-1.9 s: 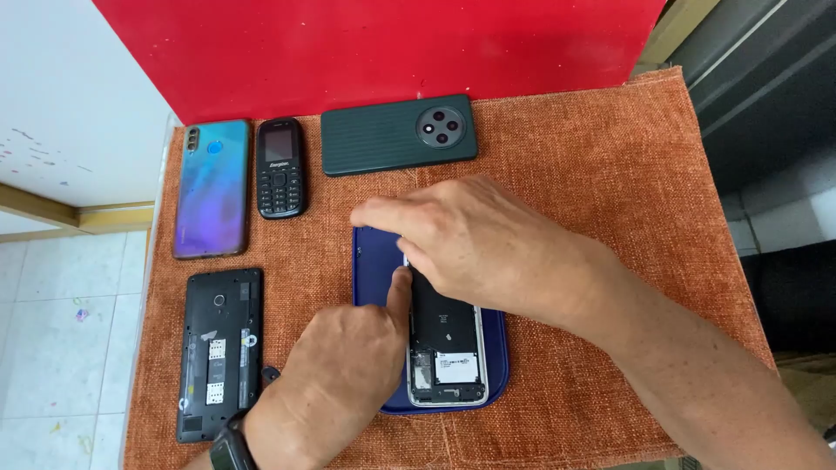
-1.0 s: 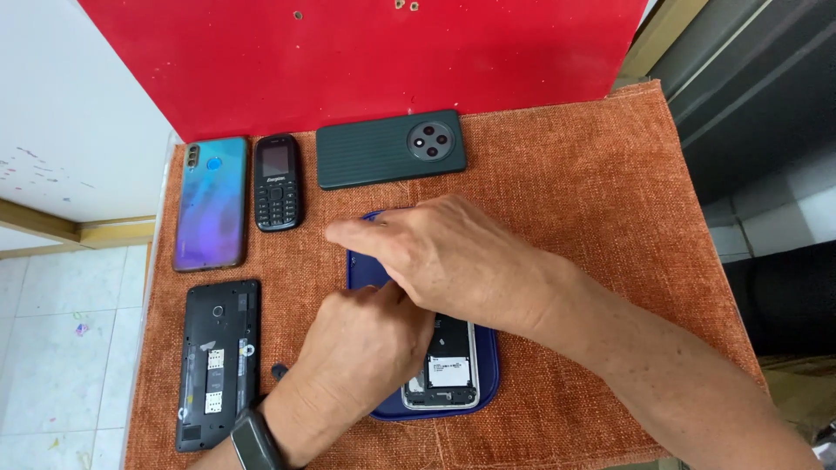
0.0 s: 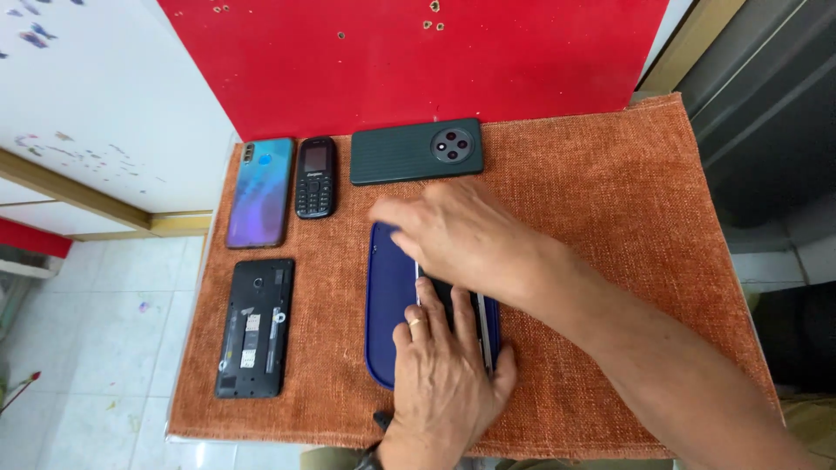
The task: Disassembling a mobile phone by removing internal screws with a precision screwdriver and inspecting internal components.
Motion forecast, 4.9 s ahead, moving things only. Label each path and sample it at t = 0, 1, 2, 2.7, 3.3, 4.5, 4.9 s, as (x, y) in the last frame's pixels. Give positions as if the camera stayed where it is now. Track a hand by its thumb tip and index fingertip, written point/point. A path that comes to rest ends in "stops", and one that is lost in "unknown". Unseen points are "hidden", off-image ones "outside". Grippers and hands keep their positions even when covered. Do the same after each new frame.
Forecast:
left hand: (509, 347)/(453, 288) (492, 357)/(447, 288) (491, 357)/(448, 291) (491, 356)/(447, 289) (491, 355)/(448, 290) (481, 359)/(442, 292) (488, 354)/(447, 292)
right hand: (400, 233)/(392, 227) (385, 231)/(394, 228) (391, 233)/(351, 210) (403, 240)/(346, 225) (398, 247)/(328, 218) (409, 244)/(339, 219) (388, 238)/(366, 217)

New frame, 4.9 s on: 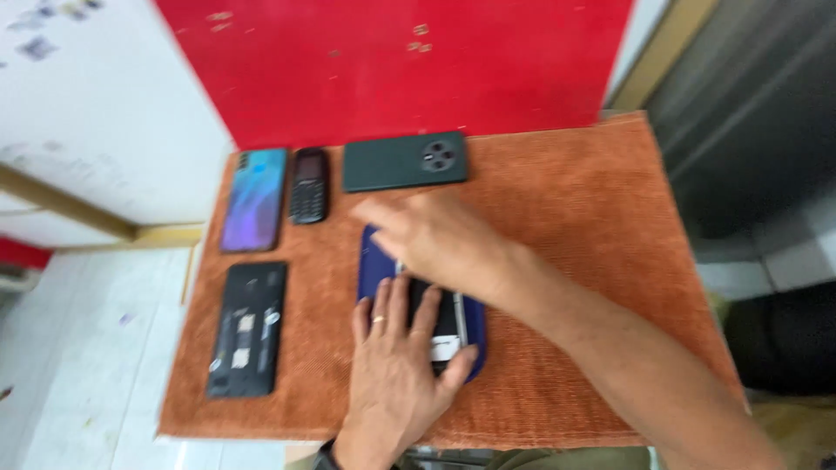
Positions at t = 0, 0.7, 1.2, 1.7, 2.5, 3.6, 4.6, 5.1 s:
right hand: (379, 237)/(359, 217) (390, 234)/(343, 222) (376, 239)/(349, 215) (386, 241)/(342, 224) (384, 225)/(354, 208) (381, 224)/(376, 222) (404, 229)/(351, 200) (376, 242)/(366, 203)

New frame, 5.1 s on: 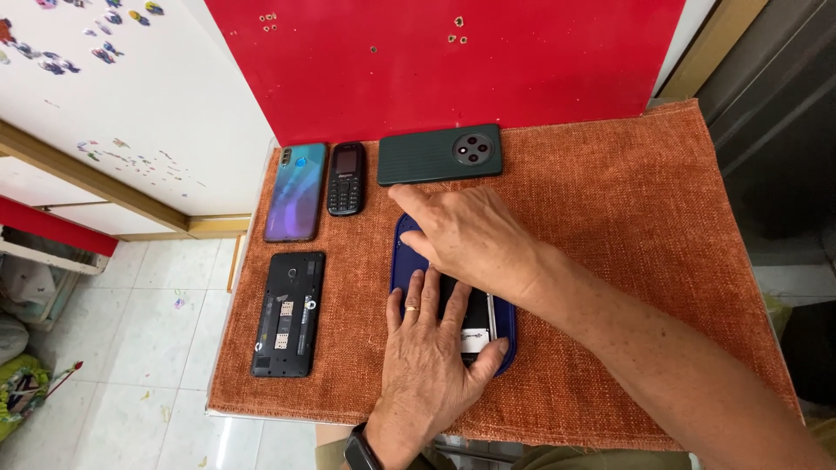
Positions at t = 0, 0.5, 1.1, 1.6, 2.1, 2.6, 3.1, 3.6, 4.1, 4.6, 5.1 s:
left hand: (504, 342)/(466, 280) (505, 341)/(465, 281) (507, 340)/(464, 280) (505, 343)/(465, 283) (510, 344)/(469, 288) (509, 344)/(469, 288) (509, 344)/(469, 286) (508, 343)/(470, 287) (508, 343)/(469, 288) (508, 343)/(468, 288) (490, 356)/(474, 326)
right hand: (407, 233)/(398, 195) (439, 231)/(382, 211) (424, 225)/(370, 198) (420, 225)/(371, 186) (409, 222)/(380, 192) (409, 220)/(392, 198) (422, 214)/(392, 199) (425, 216)/(389, 201) (416, 228)/(386, 207) (420, 228)/(373, 195) (420, 229)/(379, 185)

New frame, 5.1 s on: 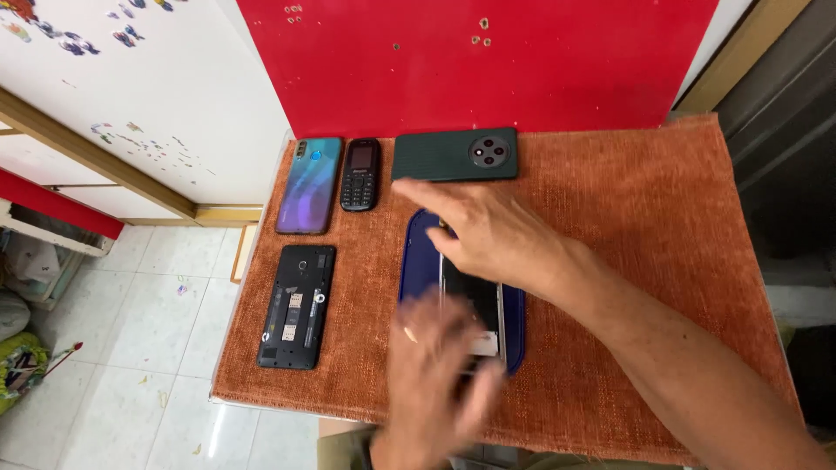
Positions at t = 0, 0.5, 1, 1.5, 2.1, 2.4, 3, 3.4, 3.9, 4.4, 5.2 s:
left hand: (499, 360)/(483, 329) outside/(477, 436) (491, 335)/(473, 287) (491, 343)/(477, 288) (494, 340)/(479, 297) (495, 340)/(481, 298) (496, 341)/(479, 293) (494, 344)/(478, 293) (496, 342)/(477, 291) (496, 341)/(477, 293) (495, 341)/(471, 286)
right hand: (432, 229)/(394, 183) (436, 225)/(390, 189) (438, 227)/(388, 193) (427, 235)/(397, 185) (430, 230)/(388, 199) (433, 227)/(398, 203) (434, 222)/(407, 195) (437, 227)/(399, 188) (429, 225)/(399, 192) (426, 220)/(404, 191) (430, 224)/(399, 201)

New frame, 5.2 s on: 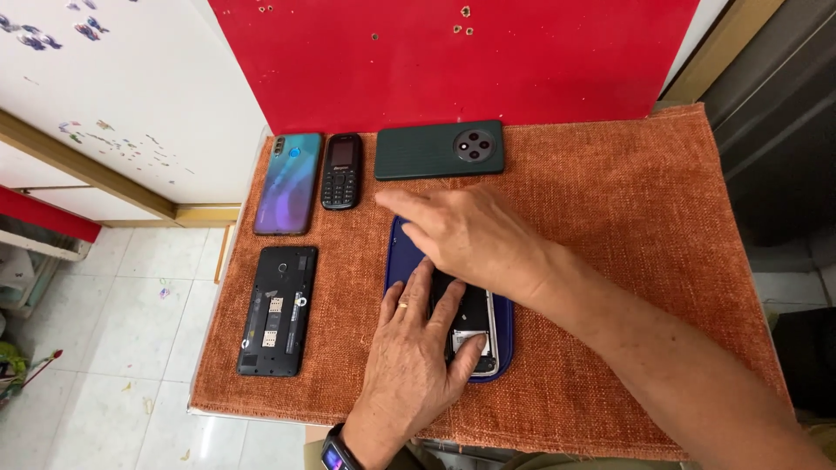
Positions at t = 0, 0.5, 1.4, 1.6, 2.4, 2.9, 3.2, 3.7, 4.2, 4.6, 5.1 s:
right hand: (414, 218)/(381, 194) (420, 213)/(378, 195) (414, 217)/(379, 192) (416, 227)/(368, 200) (421, 218)/(384, 197) (419, 226)/(370, 202) (418, 229)/(360, 202) (424, 221)/(374, 195) (424, 222)/(374, 187) (424, 222)/(380, 192) (432, 217)/(384, 183)

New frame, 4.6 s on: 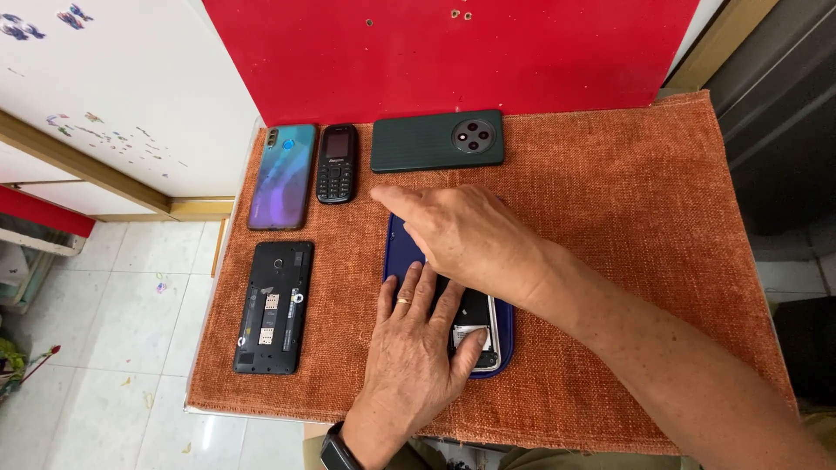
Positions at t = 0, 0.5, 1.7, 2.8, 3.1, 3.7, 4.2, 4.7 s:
gold precision screwdriver: hidden hidden (606, 138) (538, 176) (535, 175) (539, 172) (504, 206) (494, 215)
left hand: (483, 331)/(460, 277) (483, 332)/(460, 277) (426, 375)/(414, 345) (442, 363)/(427, 337) stops
right hand: (422, 220)/(376, 189) (430, 214)/(380, 180) (607, 117)/(617, 93) (532, 169)/(539, 119) (529, 169)/(540, 118) (534, 168)/(545, 109) (493, 213)/(490, 152) (480, 219)/(476, 163)

